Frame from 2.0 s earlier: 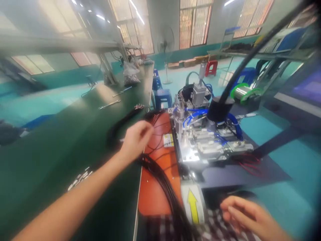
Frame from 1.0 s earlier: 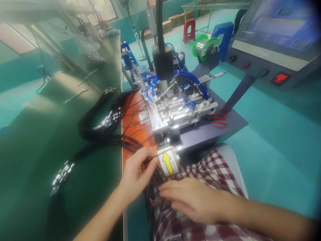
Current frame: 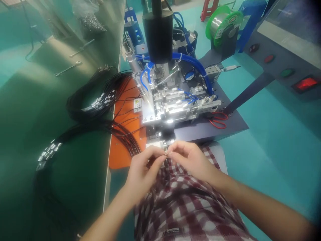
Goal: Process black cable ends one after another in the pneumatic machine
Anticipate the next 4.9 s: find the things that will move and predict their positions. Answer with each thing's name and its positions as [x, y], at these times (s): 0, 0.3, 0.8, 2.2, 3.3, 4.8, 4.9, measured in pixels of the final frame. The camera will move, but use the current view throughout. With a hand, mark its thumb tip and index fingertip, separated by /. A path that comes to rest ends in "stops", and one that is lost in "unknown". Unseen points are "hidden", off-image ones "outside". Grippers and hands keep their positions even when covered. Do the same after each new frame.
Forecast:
black cable with stripped wire ends: [161, 155] [159, 164] [159, 151] [158, 146] stops
left hand: [164, 157]/[165, 159] [163, 168]/[163, 170] [161, 154]/[157, 157] [158, 148]/[157, 151] [158, 144]/[156, 149] [159, 146]/[154, 151] [159, 146]/[154, 151]
right hand: [168, 153]/[168, 156] [166, 158]/[161, 164] [165, 152]/[165, 153] [160, 146]/[163, 151] [157, 142]/[162, 150] [162, 144]/[161, 145] [161, 146]/[160, 146]

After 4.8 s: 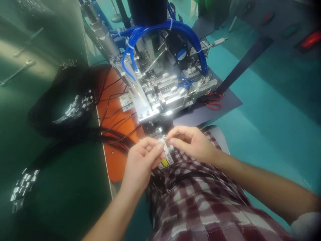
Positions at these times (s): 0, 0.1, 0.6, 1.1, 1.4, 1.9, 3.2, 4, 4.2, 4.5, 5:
right hand: [169, 141]/[167, 142] [168, 144]/[167, 143] [163, 146]/[167, 146] [164, 144]/[170, 150] [169, 138]/[167, 139] [169, 141]/[170, 146] [162, 145]/[167, 147] [163, 144]/[170, 151] stops

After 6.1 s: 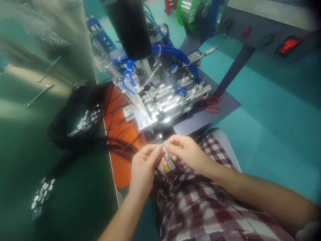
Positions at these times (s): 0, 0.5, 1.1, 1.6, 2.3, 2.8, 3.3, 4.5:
black cable with stripped wire ends: [163, 146] [165, 151] [156, 147] [154, 137] [152, 141] [154, 140] stops
left hand: [162, 147]/[164, 149] [162, 156]/[163, 158] [156, 144]/[157, 149] [149, 143]/[154, 141] [148, 145]/[150, 148] [149, 144]/[152, 146] [146, 144]/[150, 143] [146, 146]/[153, 143]
right hand: [163, 147]/[166, 149] [166, 150]/[168, 153] [160, 144]/[162, 148] [157, 136]/[158, 138] [163, 132]/[163, 132] [163, 136]/[164, 138] stops

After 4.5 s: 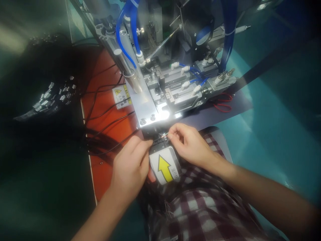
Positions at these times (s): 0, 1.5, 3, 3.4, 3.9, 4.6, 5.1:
right hand: [171, 136]/[170, 140] [170, 135]/[169, 138] [171, 132]/[167, 131] [174, 136]/[169, 133] [173, 138]/[168, 134] [168, 136]/[168, 136] [167, 137]/[168, 138]

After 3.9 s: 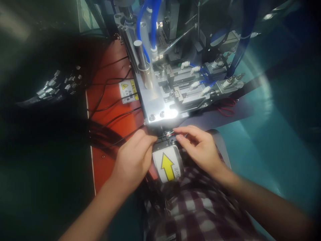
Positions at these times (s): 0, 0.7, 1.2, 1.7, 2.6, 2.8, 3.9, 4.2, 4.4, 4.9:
right hand: [178, 137]/[174, 132] [173, 135]/[173, 135] [173, 135]/[173, 136] [173, 135]/[174, 137] [175, 136]/[175, 138] [176, 136]/[174, 137] [176, 134]/[175, 136] [173, 132]/[174, 135] stops

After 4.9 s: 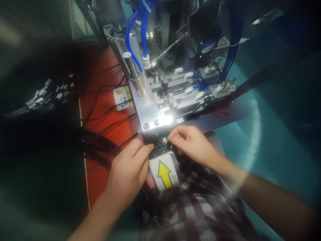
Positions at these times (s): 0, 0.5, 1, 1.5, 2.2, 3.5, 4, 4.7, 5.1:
left hand: [145, 153]/[154, 149] [146, 153]/[154, 149] [146, 153]/[154, 148] [146, 153]/[153, 148] [146, 153]/[153, 148] [147, 153]/[155, 149] [147, 153]/[154, 150] [131, 159]/[146, 151] [134, 157]/[145, 151]

